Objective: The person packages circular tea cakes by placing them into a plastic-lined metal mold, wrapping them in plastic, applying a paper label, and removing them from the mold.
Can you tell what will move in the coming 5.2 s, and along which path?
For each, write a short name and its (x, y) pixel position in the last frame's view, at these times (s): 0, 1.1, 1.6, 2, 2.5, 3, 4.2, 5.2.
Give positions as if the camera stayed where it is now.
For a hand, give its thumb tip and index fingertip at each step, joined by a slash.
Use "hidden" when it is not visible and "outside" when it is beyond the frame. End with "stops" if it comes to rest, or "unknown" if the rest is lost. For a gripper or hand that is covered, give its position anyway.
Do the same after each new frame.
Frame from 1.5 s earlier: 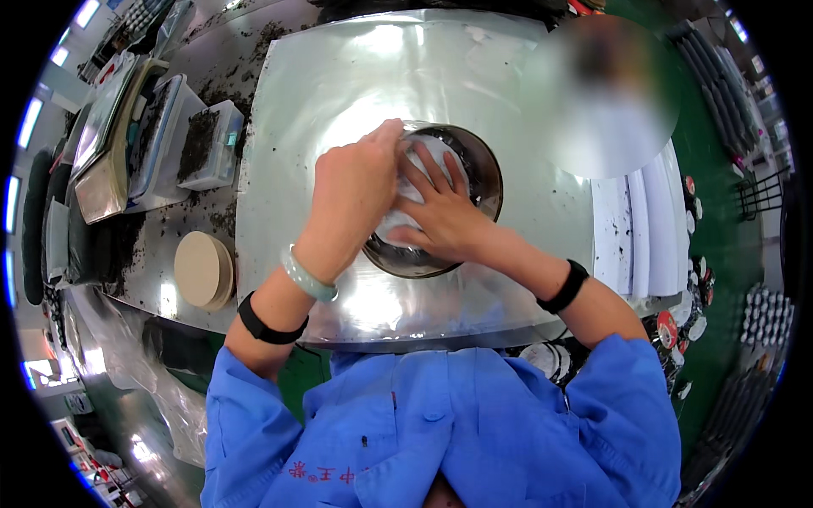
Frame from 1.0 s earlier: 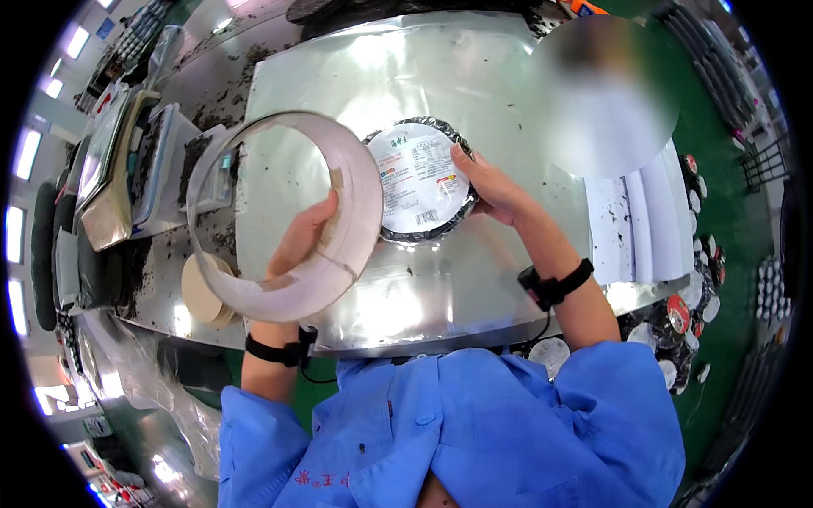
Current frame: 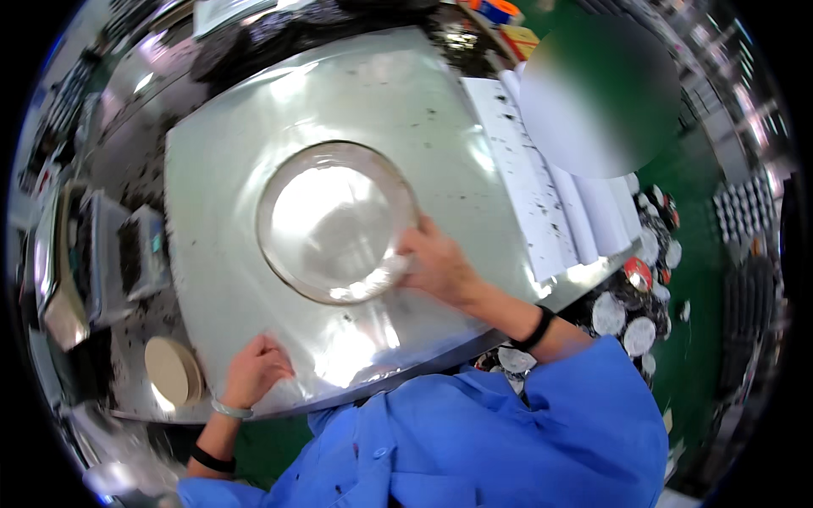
round metal ring mold: (338, 222) (289, 172) stops
clear plastic wrapping sheet: hidden (337, 223) (326, 211) (326, 211) (326, 211) (326, 211) (324, 207) (289, 238)
tan cardboard disc: hidden hidden (171, 373) (171, 372) (152, 251) (291, 167) hidden hidden
dark round tea cake: hidden hidden hidden (216, 25) (447, 156) (441, 122) (300, 180) (291, 229)
dark round tea cake: hidden hidden hidden (232, 30) (455, 169) stops
left hand: (288, 381)/(286, 377) (281, 343)/(280, 354) (202, 388)/(175, 370) (201, 382)/(173, 363) (126, 302)/(123, 286) (280, 203)/(285, 184) (303, 226)/(282, 177) (173, 185)/(165, 192)
right hand: (389, 280)/(402, 250) (389, 353)/(354, 316) (241, 72)/(237, 70) (264, 41)/(256, 25) (474, 241)/(470, 193) (465, 147)/(465, 114) (344, 207)/(304, 152) (299, 251)/(282, 222)

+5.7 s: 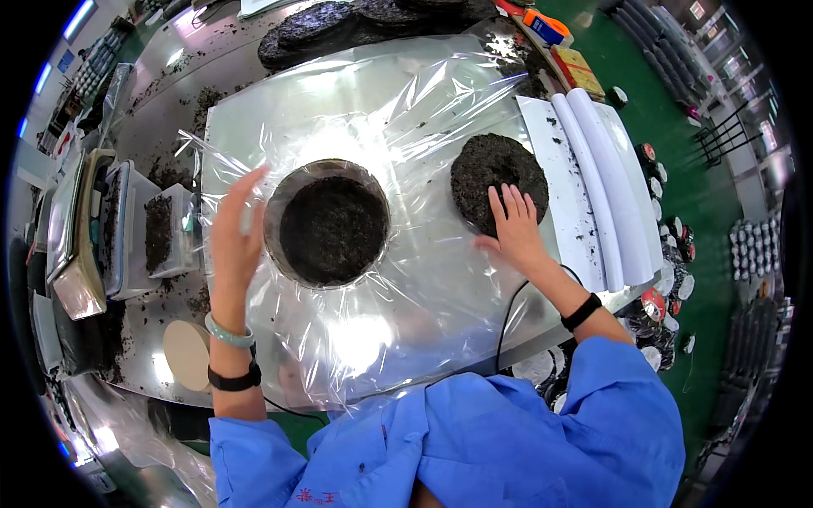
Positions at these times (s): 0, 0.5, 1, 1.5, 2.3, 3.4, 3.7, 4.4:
dark round tea cake: (499, 184) (499, 184) (508, 177) (408, 216) (325, 231) (328, 236) (330, 236) hidden
left hand: (254, 202)/(246, 170) (406, 306)/(410, 276) (389, 284)/(386, 247) (368, 210)/(319, 163) (309, 238)/(295, 203) (284, 243)/(282, 225) (292, 229)/(289, 200) (368, 372)/(378, 343)
right hand: (485, 226)/(491, 195) (488, 235)/(494, 188) (504, 220)/(502, 176) (490, 205)/(474, 160) (359, 207)/(368, 156) (321, 289)/(292, 244) (329, 294)/(307, 252) unknown

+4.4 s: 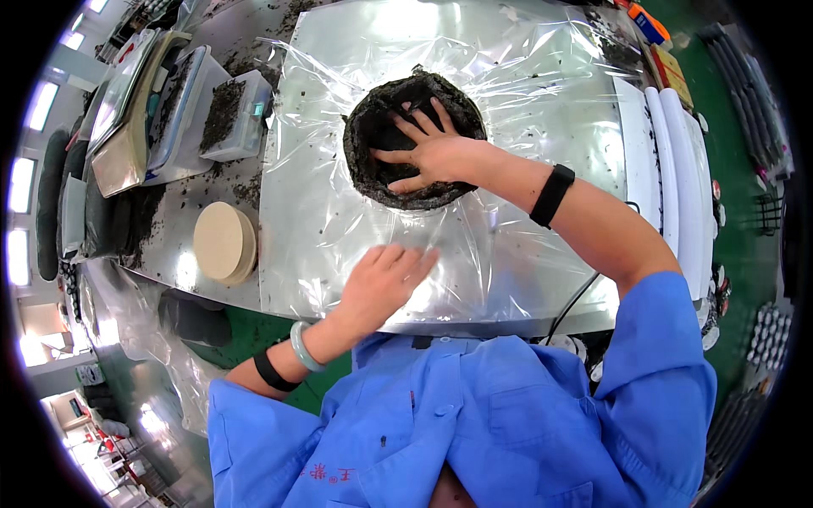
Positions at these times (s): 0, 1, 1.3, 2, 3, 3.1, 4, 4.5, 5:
clear plastic wrapping sheet: (417, 165) (407, 159) (413, 152) (425, 135) (422, 141) (418, 140) (429, 138) (399, 120) (412, 117)
dark round tea cake: hidden (408, 156) (418, 149) (415, 141) (417, 147) (415, 146) (414, 140) (413, 144) (427, 141)
left hand: (412, 298)/(433, 267) (279, 55)/(268, 53) (221, 175)/(220, 158) (422, 172)/(415, 168) (409, 199)/(388, 163) (408, 196)/(396, 172) (414, 173)/(406, 113) (422, 183)/(420, 167) (438, 171)/(450, 142)

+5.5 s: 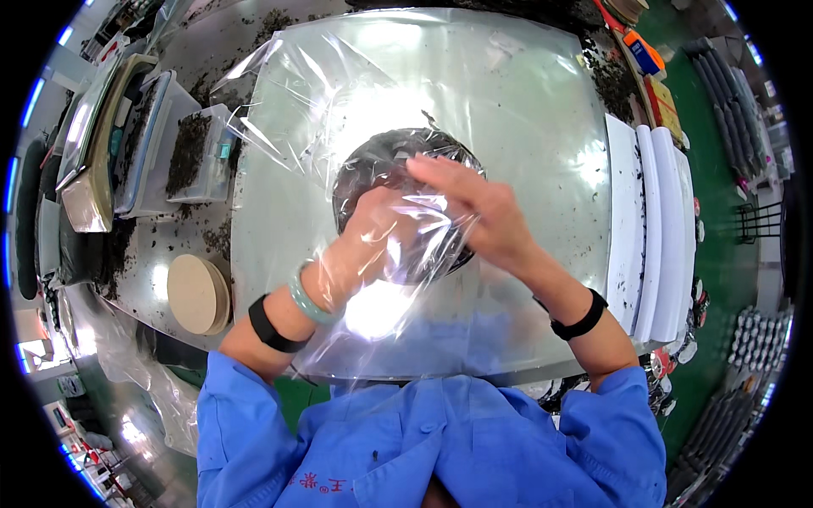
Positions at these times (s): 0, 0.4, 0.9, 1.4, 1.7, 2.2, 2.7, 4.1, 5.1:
round metal ring mold: (410, 206) (410, 206) (410, 206) (410, 206) (410, 206) (410, 206) (410, 206) (408, 217) (271, 194)
clear plastic wrapping sheet: (394, 190) (383, 193) (413, 208) (409, 211) (394, 207) (394, 211) (405, 212) (428, 212) (428, 212)
round white printed label: hidden hidden hidden hidden hidden (672, 174) (674, 173) (408, 216) (443, 198)
curled white paper sheets: (648, 229) (648, 229) (648, 229) (648, 229) (648, 229) (619, 225) (625, 227) (651, 237) (651, 237)
left hand: (432, 231)/(445, 205) (374, 242)/(316, 175) (391, 192)/(401, 190) (392, 217)/(416, 187) (379, 217)/(403, 191) (379, 199)/(391, 191) (395, 207)/(407, 198) (378, 240)/(324, 178) (310, 195)/(332, 205)
right hand: (442, 192)/(425, 160) (401, 233)/(417, 188) (418, 234)/(437, 186) (422, 190)/(418, 169) (514, 277)/(515, 244) (657, 193)/(658, 188) (671, 174)/(670, 180) (370, 276)/(349, 206) (491, 178)/(494, 195)

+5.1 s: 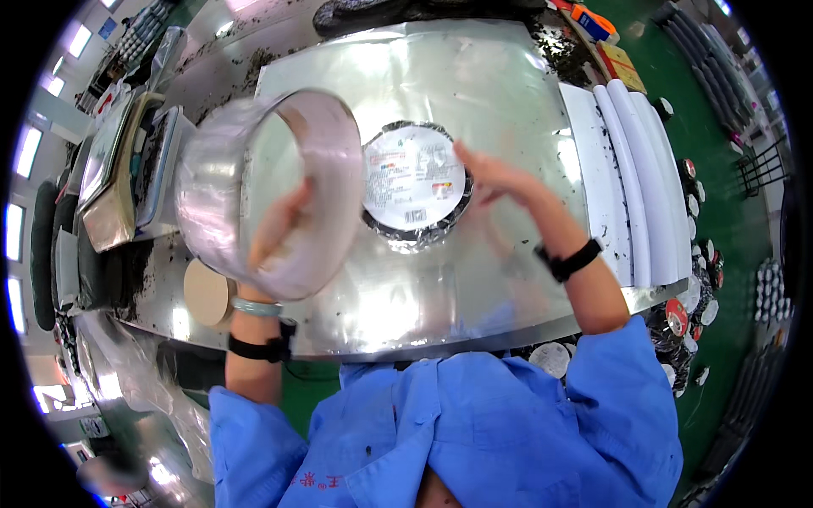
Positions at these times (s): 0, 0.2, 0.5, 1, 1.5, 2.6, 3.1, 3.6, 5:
round metal ring mold: (269, 194) (308, 216) (403, 199) (433, 184) (396, 149) (393, 135) stops
clear plastic wrapping sheet: (414, 182) (445, 189) (722, 171) hidden hidden hidden hidden hidden hidden
dark round tea cake: (414, 182) (448, 187) (723, 169) hidden hidden hidden hidden hidden hidden
round white printed label: (413, 177) (443, 187) (730, 173) hidden hidden hidden hidden hidden hidden
clear plastic wrapping sheet: hidden hidden hidden (424, 184) (404, 186) stops
tan cardboard disc: (208, 293) (208, 293) (208, 293) (208, 293) hidden (207, 297) (249, 158) (392, 127) hidden
dark round tea cake: hidden hidden hidden hidden hidden outside (534, 158) (540, 107) (393, 188)
dark round tea cake: hidden hidden hidden hidden hidden outside (529, 160) stops
left hand: (301, 188)/(320, 197) (355, 195)/(382, 205) (345, 202)/(348, 183) (328, 315)/(330, 311) (304, 261)/(302, 269) (234, 324)/(203, 298) (208, 198)/(210, 178) (380, 166)/(392, 149) (382, 218)/(373, 167)
right hand: (445, 148)/(460, 170) (480, 172)/(482, 171) (662, 195)/(652, 180) (462, 249)/(482, 227) (430, 219)/(433, 163) (501, 1)/outside (529, 245)/(539, 202) (569, 139)/(567, 112) (421, 261)/(414, 220)

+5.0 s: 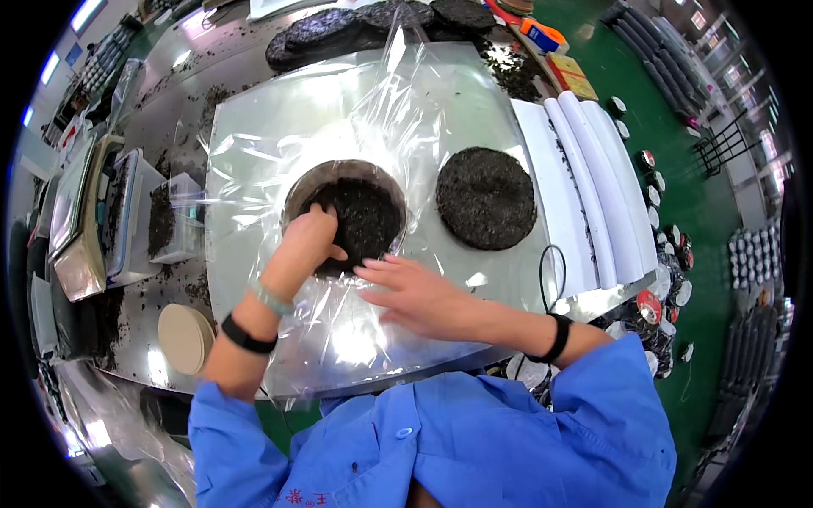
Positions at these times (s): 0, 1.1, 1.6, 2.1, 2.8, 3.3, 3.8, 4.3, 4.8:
clear plastic wrapping sheet: (346, 222) (346, 222) (346, 222) (346, 222) (346, 222) (346, 222) (344, 240) (338, 248) (336, 237)
dark round tea cake: (486, 198) (336, 193) (336, 210) (340, 210) (344, 221) stops
left hand: (344, 256)/(331, 205) (318, 190)/(236, 155) (323, 218)/(305, 177) (323, 236)/(313, 196) (333, 197)/(364, 152) (278, 202)/(259, 162) (229, 300)/(205, 284) (178, 356)/(184, 355) (279, 299)/(217, 262)
right hand: (386, 296)/(375, 258) (371, 188)/(384, 149) (371, 197)/(388, 152) (351, 254)/(351, 232) (338, 275)/(322, 244) (330, 267)/(305, 238) (336, 268)/(300, 242) stops

